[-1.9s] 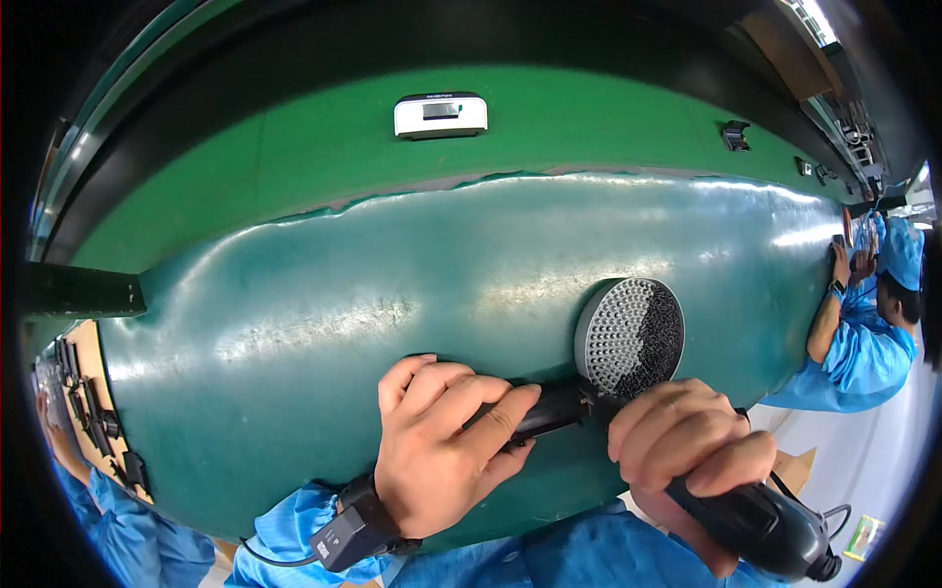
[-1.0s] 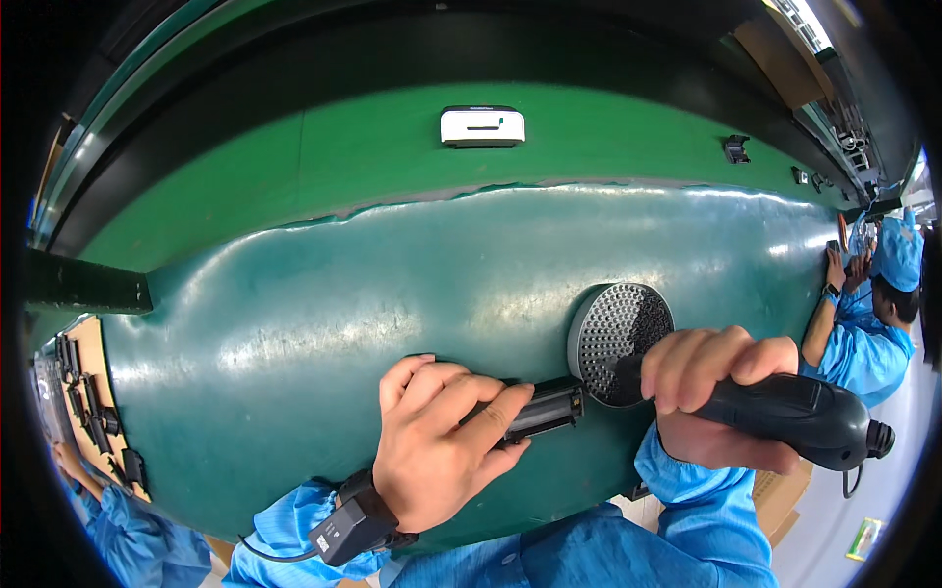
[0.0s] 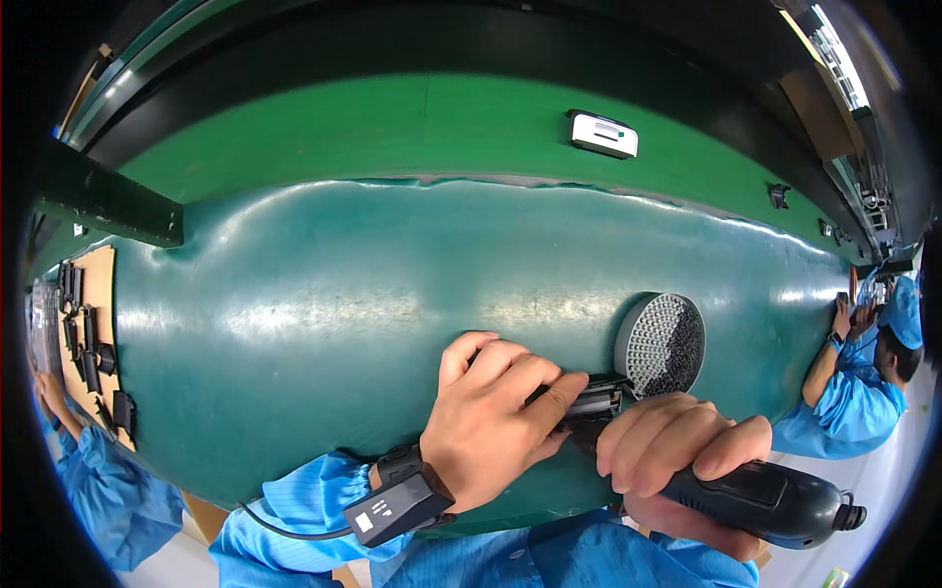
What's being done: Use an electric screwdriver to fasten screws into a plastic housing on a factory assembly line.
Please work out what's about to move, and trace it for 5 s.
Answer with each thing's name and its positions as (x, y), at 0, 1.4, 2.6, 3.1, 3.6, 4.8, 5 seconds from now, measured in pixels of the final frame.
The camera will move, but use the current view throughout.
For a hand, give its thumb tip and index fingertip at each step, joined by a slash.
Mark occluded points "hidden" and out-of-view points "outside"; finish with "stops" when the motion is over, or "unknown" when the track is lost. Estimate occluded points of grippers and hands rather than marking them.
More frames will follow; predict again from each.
black electric screwdriver: (729, 490) (783, 294) (775, 381) (764, 471) (745, 475) (773, 412) (776, 404)
black and white plastic housing: (567, 403) (461, 67) stops
black and white plastic housing: (603, 134) (603, 134) (523, 401) (540, 405) stops
left hand: (544, 443)/(581, 382) (550, 134)/(534, 79) (522, 441)/(549, 409) (530, 440)/(565, 411) stops
right hand: (745, 568)/(719, 464) (823, 306)/(792, 264) (808, 431)/(766, 344) (787, 535)/(778, 453) (741, 543)/(733, 452) unknown

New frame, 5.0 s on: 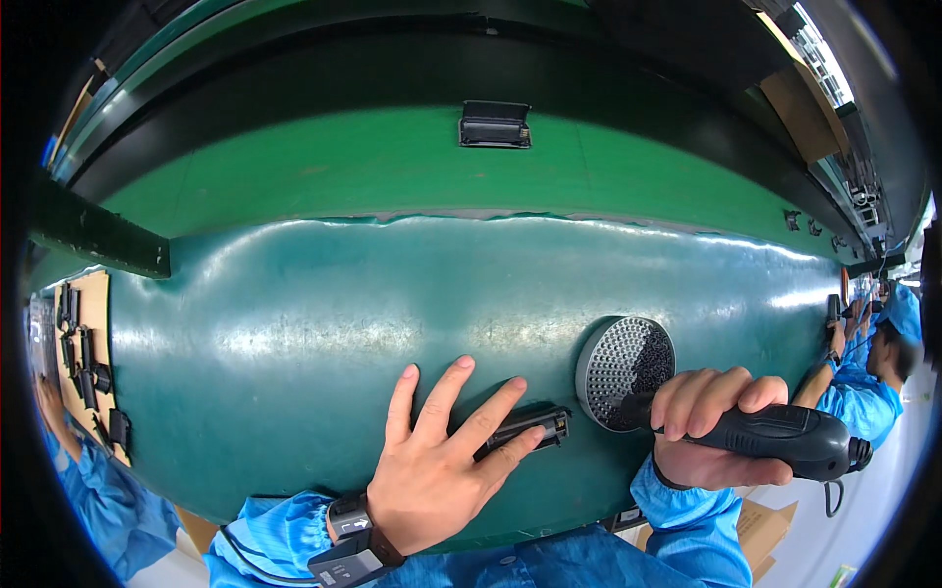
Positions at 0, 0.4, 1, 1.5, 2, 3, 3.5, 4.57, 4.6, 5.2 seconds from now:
black electric screwdriver: (751, 432) (731, 504) (704, 489) (699, 505) (767, 425) (711, 517) (677, 500) (763, 414) (762, 414) (756, 401)
left hand: (504, 465)/(533, 440) (514, 465)/(542, 440) (510, 464)/(539, 438) (511, 458)/(536, 434) (507, 475)/(514, 405) (521, 468)/(538, 422) (517, 468)/(538, 422) (509, 466)/(524, 420) (509, 466)/(524, 420) (511, 466)/(533, 421)
right hand: (784, 490)/(756, 392) (757, 574)/(767, 496) (716, 576)/(714, 469) (686, 578)/(675, 479) (790, 492)/(772, 385) outside/(735, 493) (701, 575)/(678, 474) (797, 475)/(764, 376) (795, 475)/(761, 377) (799, 453)/(757, 362)

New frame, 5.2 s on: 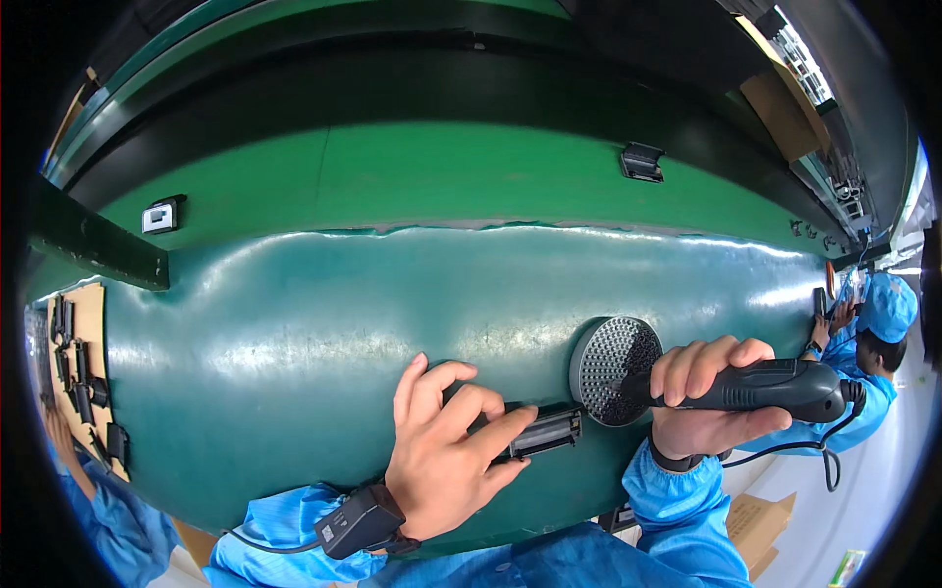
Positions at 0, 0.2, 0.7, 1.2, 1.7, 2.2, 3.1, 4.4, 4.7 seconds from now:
black electric screwdriver: (743, 388) (743, 379) (733, 470) (684, 475) (684, 473) (679, 477) (700, 437) (657, 549) (684, 494)
right hand: (789, 434)/(742, 351) (794, 427)/(746, 344) (787, 523)/(762, 436) (728, 540)/(668, 449) (735, 534)/(674, 445) (724, 537)/(669, 450) (778, 464)/(709, 406) (596, 573)/(597, 520) (668, 551)/(635, 470)

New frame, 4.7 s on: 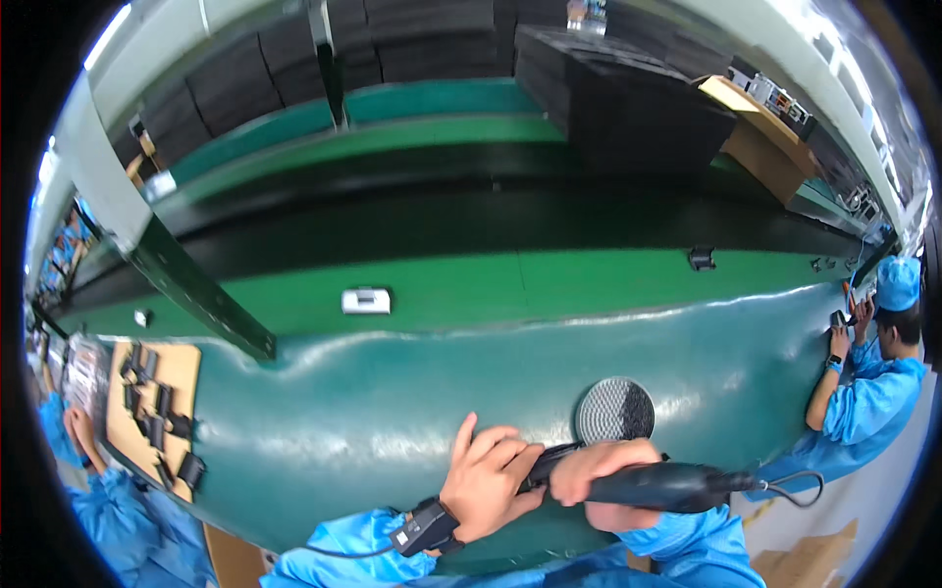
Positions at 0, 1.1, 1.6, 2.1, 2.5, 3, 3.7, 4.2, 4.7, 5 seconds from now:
black electric screwdriver: (648, 485) (718, 418) (703, 403) (705, 399) (690, 455) (680, 453) (668, 464) (703, 422) (690, 436) (660, 468)
black and white plastic housing: (542, 466) (518, 272) stops
black and white plastic housing: (367, 300) (532, 399) (536, 444) (527, 441) (520, 436) stops
left hand: (533, 489)/(540, 446) (499, 425)/(508, 410) (535, 493)/(547, 462) (541, 495)/(562, 461) stops
right hand: (644, 535)/(605, 468) (734, 452)/(691, 389) (737, 430)/(689, 375) (744, 423)/(692, 373) (736, 483)/(695, 427) (714, 492)/(672, 432) (695, 509)/(658, 448) (749, 453)/(701, 393) (722, 484)/(691, 415) (682, 527)/(666, 450)

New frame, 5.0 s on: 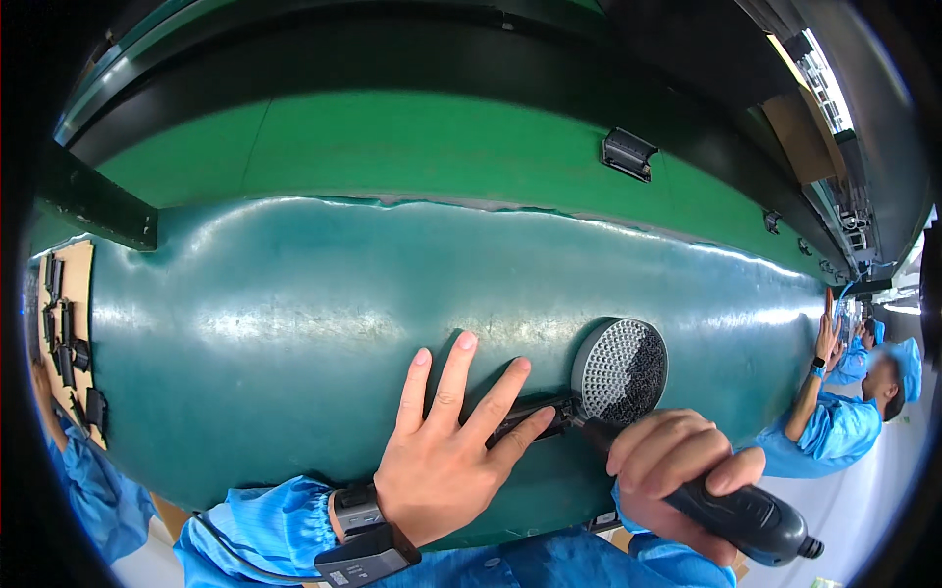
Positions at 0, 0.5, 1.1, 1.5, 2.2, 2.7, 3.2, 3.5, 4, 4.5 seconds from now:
black electric screwdriver: (706, 497) (702, 489) (753, 449) (747, 438) (754, 440) (688, 490) (667, 518) (678, 520) (756, 394) (756, 384)
left hand: (506, 449)/(540, 417) (506, 450)/(542, 419) (499, 452)/(537, 418) (498, 451)/(537, 417) (507, 453)/(527, 400) (509, 455)/(527, 411) (510, 451)/(529, 411) (503, 447)/(522, 410) (494, 462)/(508, 414) (497, 461)/(514, 413)
right hand: (712, 576)/(726, 479) (706, 566)/(710, 464) (785, 512)/(773, 424) (772, 499)/(751, 403) (795, 494)/(776, 403) (723, 564)/(696, 460) outside/(653, 479) (651, 585)/(628, 473) (804, 450)/(775, 358) (799, 436)/(759, 346)

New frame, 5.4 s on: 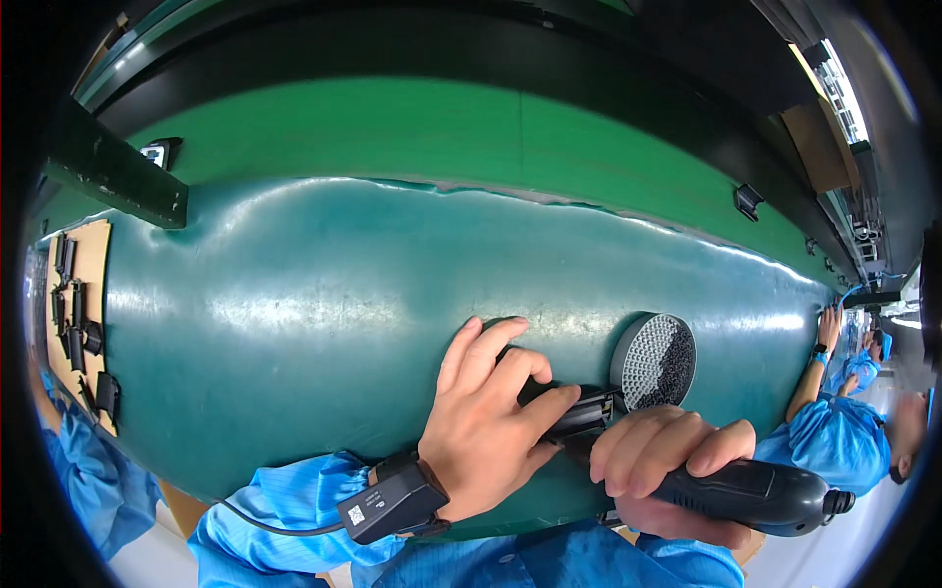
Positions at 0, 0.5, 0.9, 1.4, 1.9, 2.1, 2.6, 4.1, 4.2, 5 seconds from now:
black electric screwdriver: (714, 485) (710, 492) (695, 532) (798, 368) (753, 301) (748, 287) (717, 295) (726, 315) stops
black and white plastic housing: (562, 410) (562, 411) (569, 412) (683, 488) (668, 161) stops
round gray screw tray: (653, 363) (653, 363) (653, 363) (653, 363) (653, 363) (653, 363) (653, 363) (593, 336) (573, 349) (589, 407)
left hand: (538, 444)/(573, 400) (539, 446)/(573, 401) (536, 440)/(571, 395) (526, 365)/(536, 305) (511, 229)/(518, 177) (600, 362)/(632, 293) (600, 341)/(621, 277) (560, 268)/(567, 235) (541, 258)/(548, 228) (505, 276)/(522, 248)
right hand: (741, 549)/(704, 464) (736, 555)/(705, 468) outside/(659, 495) (825, 375)/(802, 329) (781, 301)/(759, 289) (774, 275)/(752, 265) (758, 293)/(731, 296) (554, 342)/(601, 283) (532, 354)/(578, 292) (535, 425)/(563, 359)

